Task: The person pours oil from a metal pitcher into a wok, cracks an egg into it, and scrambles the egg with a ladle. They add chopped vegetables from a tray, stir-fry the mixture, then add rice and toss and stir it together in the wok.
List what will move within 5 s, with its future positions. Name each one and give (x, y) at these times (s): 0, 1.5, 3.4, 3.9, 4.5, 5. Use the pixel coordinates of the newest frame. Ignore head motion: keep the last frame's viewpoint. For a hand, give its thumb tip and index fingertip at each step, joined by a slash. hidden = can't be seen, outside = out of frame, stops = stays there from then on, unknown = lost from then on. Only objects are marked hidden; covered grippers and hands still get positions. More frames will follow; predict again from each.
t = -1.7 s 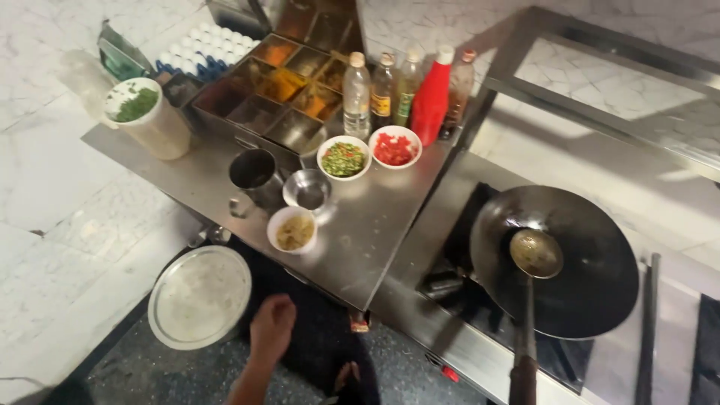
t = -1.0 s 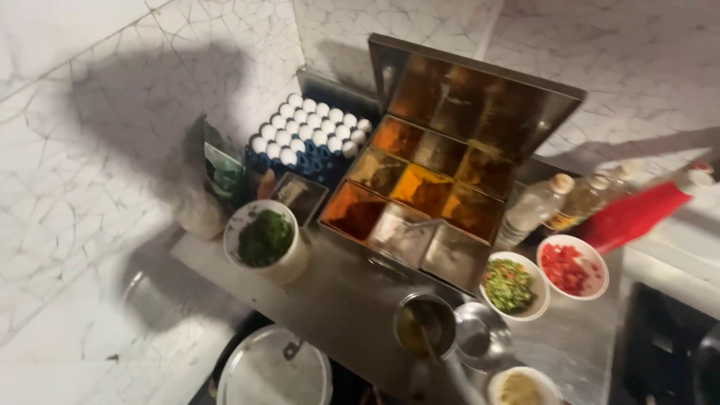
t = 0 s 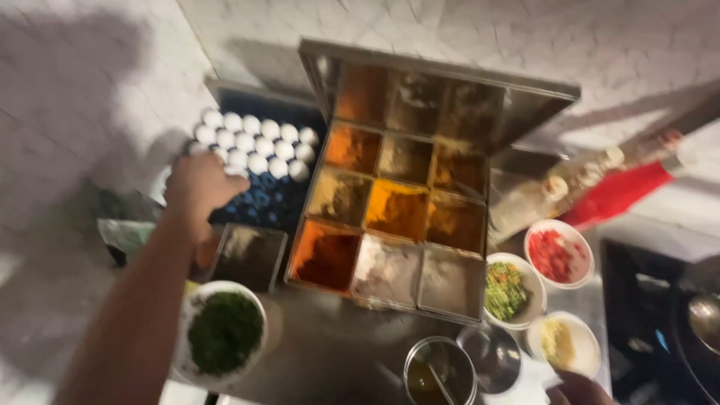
steel pitcher with handle: (440, 372) (440, 372) hidden hidden outside outside
small metal spoon: (439, 382) hidden hidden hidden hidden outside
left hand: (246, 185)/(224, 176) (467, 404)/(457, 361) unknown
right hand: (546, 395)/(557, 378) (467, 387)/(452, 351) outside outside outside outside

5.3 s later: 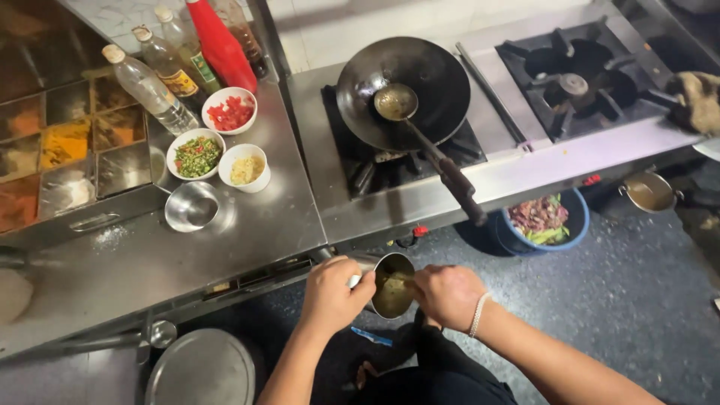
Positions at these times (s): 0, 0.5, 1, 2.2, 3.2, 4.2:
steel pitcher with handle: (389, 285) (416, 210) (441, 161) (388, 133) (389, 133) (392, 128)
small metal spoon: (402, 280) (422, 206) (439, 179) (393, 159) (399, 134) (397, 131)
left hand: (371, 277)/(355, 283) (393, 205)/(379, 217) (420, 155)/(406, 163) (372, 129)/(365, 133) (369, 126)/(354, 135) (374, 118)/(361, 126)
right hand: (409, 290)/(419, 284) (437, 202)/(440, 205) (452, 172)/(456, 176) (401, 161)/(409, 166) (399, 144)/(407, 152) (402, 141)/(403, 144)

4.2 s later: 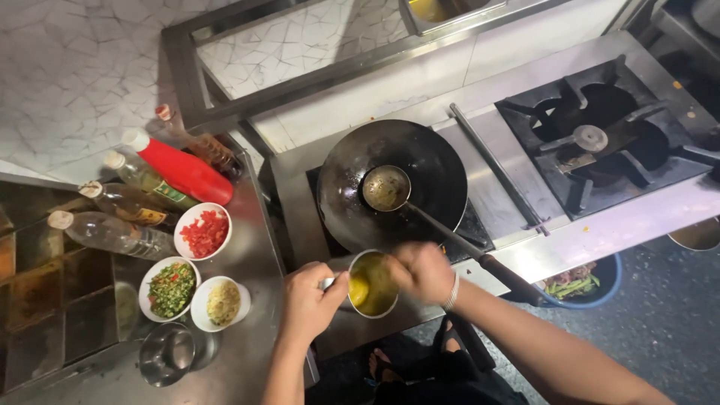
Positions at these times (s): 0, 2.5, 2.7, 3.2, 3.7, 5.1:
steel pitcher with handle: (370, 283) (222, 355) stops
black wok: (393, 188) (393, 188) (392, 188) (402, 174) (415, 203) (397, 171)
long-handled metal ladle: (386, 188) (408, 167) (388, 189) (422, 202) (430, 185) (420, 206)
left hand: (347, 274)/(334, 283) (479, 377)/(466, 359) (484, 324)/(468, 315) (459, 322)/(449, 315) (397, 325)/(408, 320) (439, 313)/(433, 307)
right hand: (385, 283)/(389, 282) (516, 281)/(509, 244) (513, 286)/(500, 252) (580, 268)/(554, 242) (578, 212)/(532, 187) (580, 267)/(546, 239)

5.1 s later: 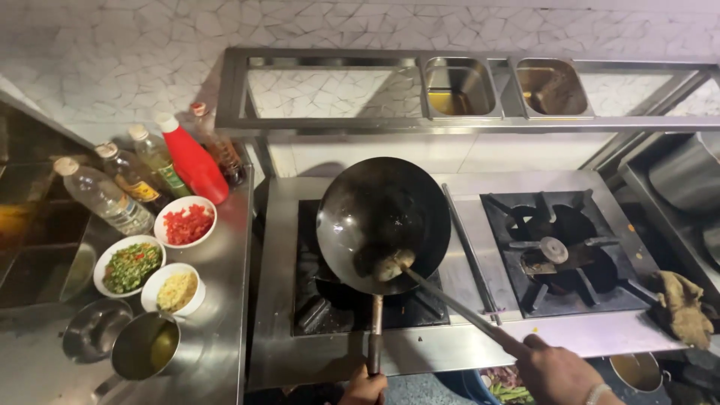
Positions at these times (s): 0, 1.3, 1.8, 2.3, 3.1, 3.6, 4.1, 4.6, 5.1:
steel pitcher with handle: (150, 345) (150, 345) (150, 345) (150, 345) (214, 306) (338, 270) (365, 238) (363, 239) (348, 210)
black wok: (384, 225) (371, 243) (370, 236) stops
long-handled metal ladle: (394, 266) (371, 256) hidden hidden (373, 222) stops
small metal spoon: hidden hidden hidden hidden (226, 289) (356, 256) (371, 260) (375, 246) (377, 243)
left hand: (383, 377)/(378, 369) outside unknown
right hand: (521, 362)/(497, 326) (442, 397)/(448, 363) unknown

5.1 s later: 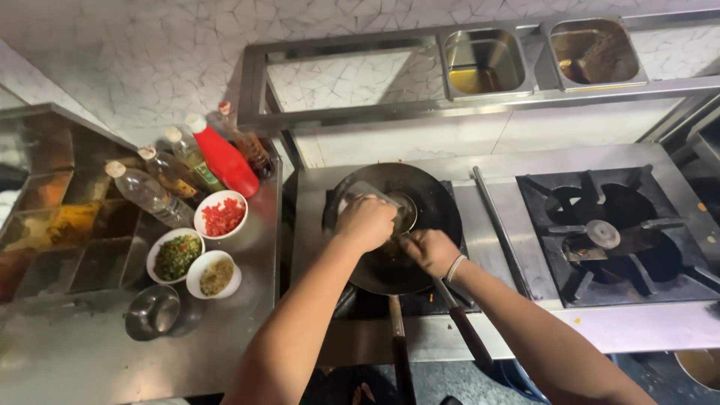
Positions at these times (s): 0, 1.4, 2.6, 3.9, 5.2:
steel pitcher with handle: (367, 205) (373, 183) (389, 190) (395, 194) (342, 245)
small metal spoon: (399, 237) (424, 234) (430, 229) (433, 230) hidden
left hand: (392, 223)/(386, 221) (380, 234)/(377, 238) (390, 241)/(387, 245) (389, 249)/(386, 251) (314, 270)/(313, 277)
right hand: (403, 243)/(409, 248) (439, 244)/(438, 235) (436, 246)/(437, 239) (438, 253)/(438, 247) (458, 286)/(452, 287)

